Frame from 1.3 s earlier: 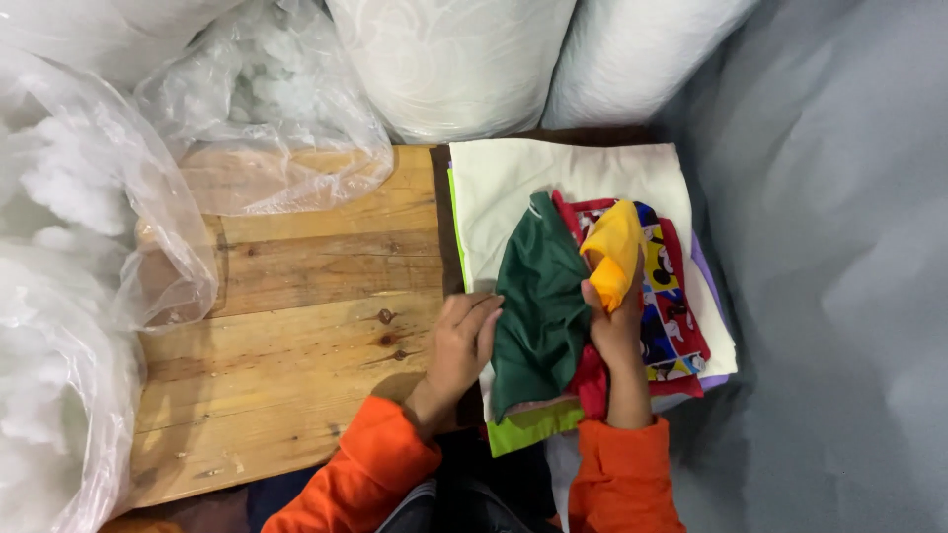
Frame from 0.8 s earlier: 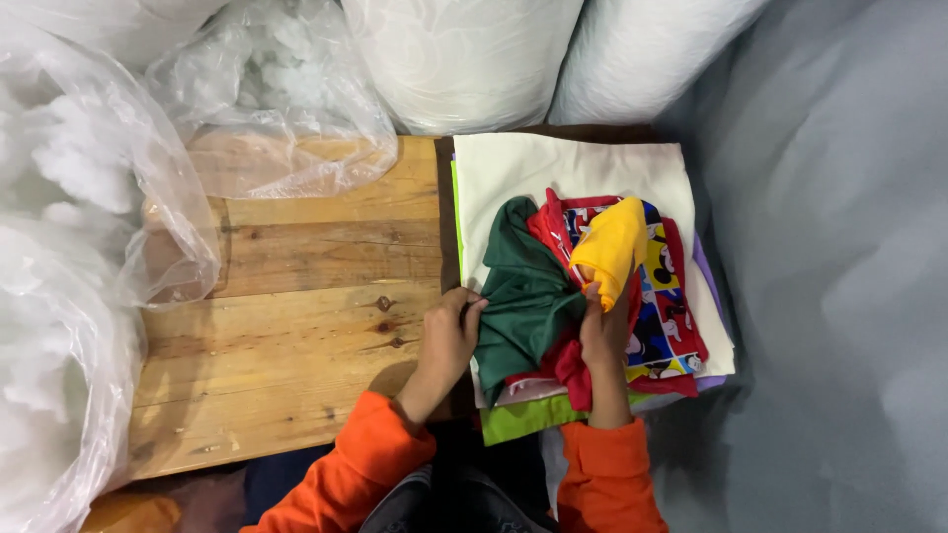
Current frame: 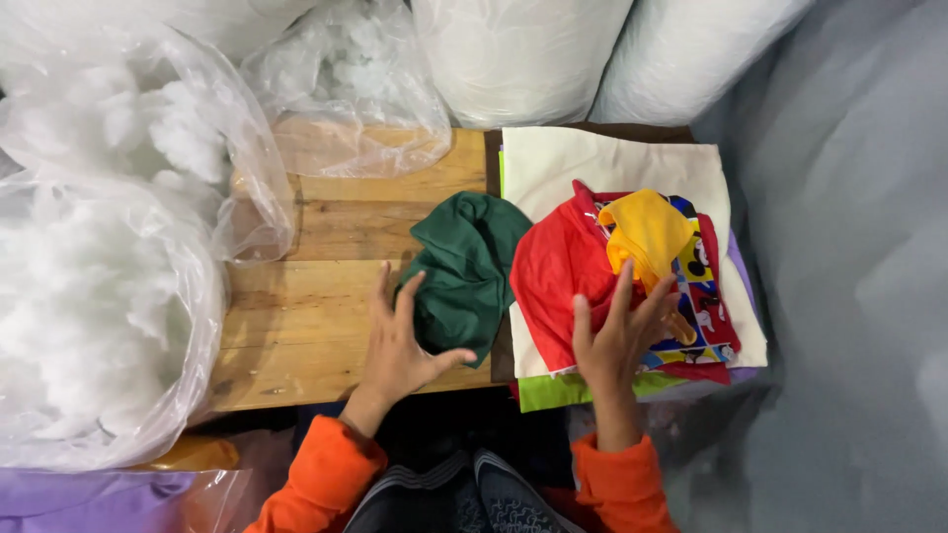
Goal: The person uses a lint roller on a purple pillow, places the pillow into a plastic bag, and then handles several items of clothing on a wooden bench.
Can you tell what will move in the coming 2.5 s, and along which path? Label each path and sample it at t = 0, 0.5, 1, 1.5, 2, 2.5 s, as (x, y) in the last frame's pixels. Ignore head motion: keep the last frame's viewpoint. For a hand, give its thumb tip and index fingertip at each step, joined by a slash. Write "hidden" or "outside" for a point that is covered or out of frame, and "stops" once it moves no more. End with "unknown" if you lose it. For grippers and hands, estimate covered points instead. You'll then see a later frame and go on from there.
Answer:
dark green cloth: (465, 269) (382, 269) (374, 271) (369, 312) (323, 325) (323, 325)
left hand: (473, 357)/(423, 272) (326, 305)/(359, 313) (360, 355)/(298, 320) (246, 302)/(211, 287) (426, 329)/(412, 296) (415, 339)/(411, 319)
right hand: (569, 300)/(618, 259) (554, 346)/(562, 292) (428, 309)/(435, 280) (528, 281)/(530, 263) (444, 315)/(448, 310) (409, 355)/(429, 350)

